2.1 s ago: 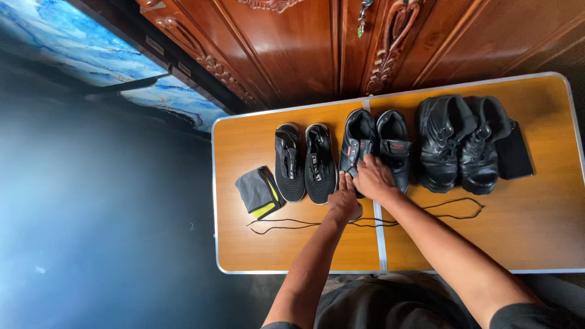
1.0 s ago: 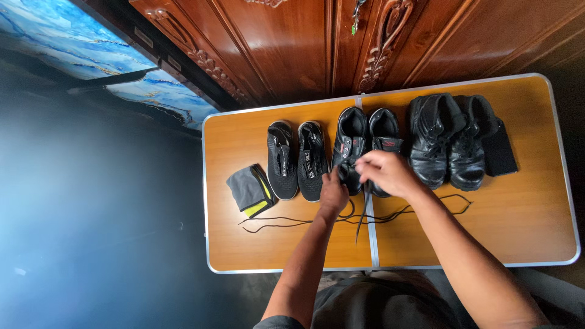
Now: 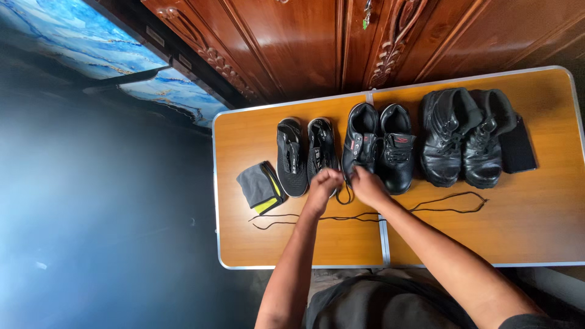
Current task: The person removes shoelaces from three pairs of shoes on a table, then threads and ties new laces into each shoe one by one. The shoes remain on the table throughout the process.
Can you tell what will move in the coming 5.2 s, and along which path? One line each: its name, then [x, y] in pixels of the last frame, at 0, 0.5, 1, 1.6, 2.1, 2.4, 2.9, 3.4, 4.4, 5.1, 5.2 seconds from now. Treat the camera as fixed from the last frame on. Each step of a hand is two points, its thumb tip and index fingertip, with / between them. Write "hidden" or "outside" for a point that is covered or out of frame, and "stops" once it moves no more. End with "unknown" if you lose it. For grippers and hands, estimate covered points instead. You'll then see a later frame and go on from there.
black shoelace: [346, 199] [340, 201] [345, 205] [343, 208] [350, 211] [364, 223] [359, 238] [322, 250] [348, 234] [357, 241] [359, 242]
left hand: [337, 180]/[337, 181] [329, 175]/[340, 184] [337, 178]/[345, 176] [310, 191]/[312, 178] [273, 202]/[273, 193] [272, 212]/[272, 203] [307, 248]/[306, 236] [270, 249]/[263, 239] [295, 257]/[272, 240] [354, 267]/[344, 239] [352, 267]/[341, 239]
right hand: [352, 173]/[353, 172] [333, 201]/[333, 207] [347, 226]/[344, 231] [346, 218]/[346, 220] [360, 209]/[357, 213] [371, 221]/[371, 219] [316, 254]/[315, 254] [317, 252]/[327, 256] [353, 235]/[358, 235] [359, 244]/[362, 243] [364, 243]/[367, 242]

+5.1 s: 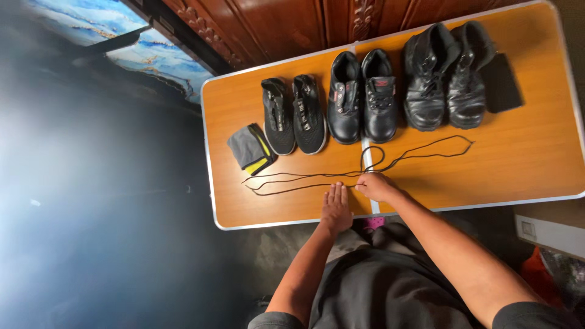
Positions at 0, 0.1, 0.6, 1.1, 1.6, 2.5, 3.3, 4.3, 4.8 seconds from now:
black shoelace: [355, 186] [357, 186] [356, 181] [360, 180] [364, 178] [361, 180] [363, 180] [373, 177] [374, 179]
left hand: [353, 212]/[342, 185] [351, 212]/[340, 186] [351, 212]/[341, 185] [376, 211]/[372, 186] [383, 209]/[384, 182] [384, 214]/[379, 180] [382, 214]/[381, 181] [379, 210]/[381, 181] [364, 206]/[357, 179]
right hand: [357, 187]/[360, 187] [362, 186]/[365, 186] [425, 172]/[434, 172] [422, 177]/[421, 176] [450, 178]/[451, 162] [461, 186]/[462, 179] [468, 174]/[467, 169] [447, 181]/[454, 155] [413, 193]/[408, 166]

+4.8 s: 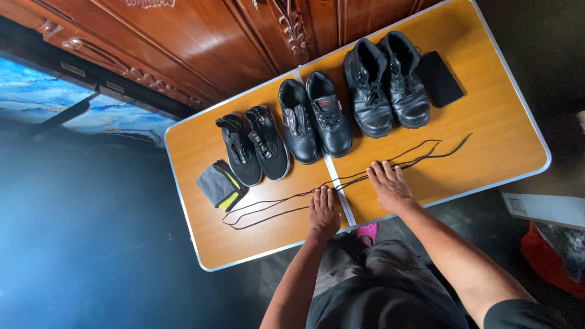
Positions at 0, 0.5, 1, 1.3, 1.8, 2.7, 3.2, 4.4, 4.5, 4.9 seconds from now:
left hand: [340, 214]/[327, 189] [313, 202]/[292, 187] [278, 205]/[262, 188] [282, 209]/[277, 190] [298, 191]/[298, 168] [339, 138]/[324, 114] [344, 143]/[328, 121] [316, 99]/[313, 102] stops
right hand: [380, 191]/[370, 167] [375, 193]/[367, 167] [313, 196]/[299, 175] [301, 192]/[295, 173] [326, 172]/[326, 159] [338, 104]/[341, 100] [334, 102]/[337, 100] [336, 100]/[329, 91] stops

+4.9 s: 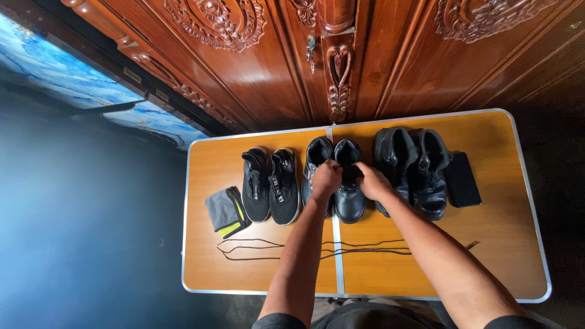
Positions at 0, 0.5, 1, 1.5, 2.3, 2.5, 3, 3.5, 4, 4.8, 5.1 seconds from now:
left hand: [341, 169]/[338, 167] [320, 168]/[319, 168] [344, 207]/[332, 183] [350, 224]/[345, 190] [347, 221]/[345, 189] [346, 220]/[345, 189] [345, 219]/[346, 190] [344, 219]/[343, 194] [344, 219]/[346, 189] [342, 219]/[344, 196] [341, 219]/[345, 189]
right hand: [357, 179]/[354, 165] [359, 177]/[361, 159] [366, 177]/[367, 168] [354, 157]/[355, 158] [377, 146]/[376, 161] [381, 139]/[388, 133] [350, 183]/[349, 177] [340, 197]/[345, 198] [357, 182]/[361, 185] [344, 192]/[342, 185] [347, 186]/[345, 177]

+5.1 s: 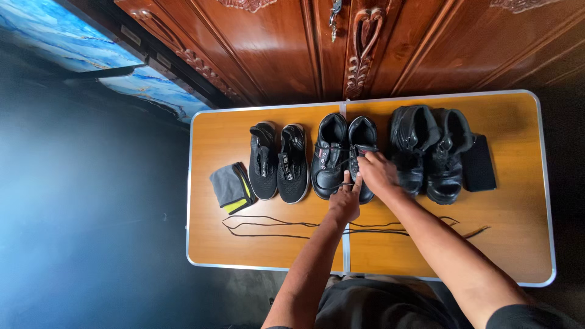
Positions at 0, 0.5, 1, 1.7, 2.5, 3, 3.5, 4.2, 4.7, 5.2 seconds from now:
black shoelace: [357, 164] [359, 165] [364, 165] [359, 164] [355, 163] [362, 167] [366, 175] [374, 176] [370, 180] [370, 179]
left hand: [352, 203]/[358, 172] [351, 203]/[357, 172] [350, 203]/[356, 172] [358, 198]/[358, 171] [355, 193]/[357, 173] [354, 192]/[359, 171] [358, 194]/[358, 170] [361, 183]/[359, 166] [358, 176]/[356, 171] [367, 212]/[367, 196]
right hand: [361, 169]/[359, 159] [360, 175]/[369, 174] [370, 184]/[388, 200] [363, 172]/[365, 169] [356, 167]/[361, 166] [366, 183]/[373, 180] [370, 197]/[367, 203] [380, 185]/[380, 181] [375, 178]/[374, 169] [375, 179]/[373, 168]

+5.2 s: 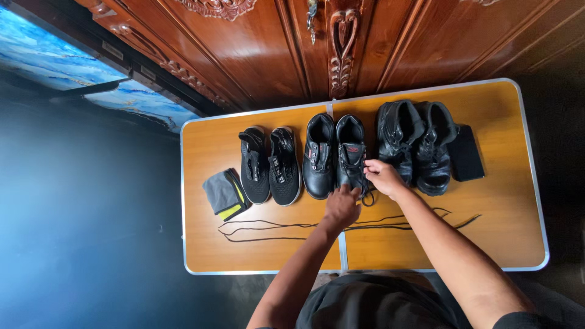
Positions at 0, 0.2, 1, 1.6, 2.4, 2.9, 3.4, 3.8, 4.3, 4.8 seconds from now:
black shoelace: [361, 174] [361, 175] [352, 167] [343, 162] [354, 176] [370, 161] [365, 167] [363, 176] [355, 183] [327, 173]
left hand: [360, 206]/[359, 191] [364, 220]/[360, 210] [313, 175]/[293, 157] [353, 214]/[356, 186] [351, 217]/[356, 187] [350, 215]/[356, 187] [353, 203]/[351, 182] [353, 191]/[353, 164] [355, 193]/[350, 180] [321, 178]/[313, 183]
right hand: [366, 174]/[364, 163] [368, 175]/[366, 168] [355, 168]/[355, 160] [346, 168]/[350, 168] [356, 181]/[360, 185] [388, 133]/[383, 128] [371, 177]/[372, 159] [363, 151]/[359, 144] [366, 155]/[351, 142] [370, 154]/[351, 141]

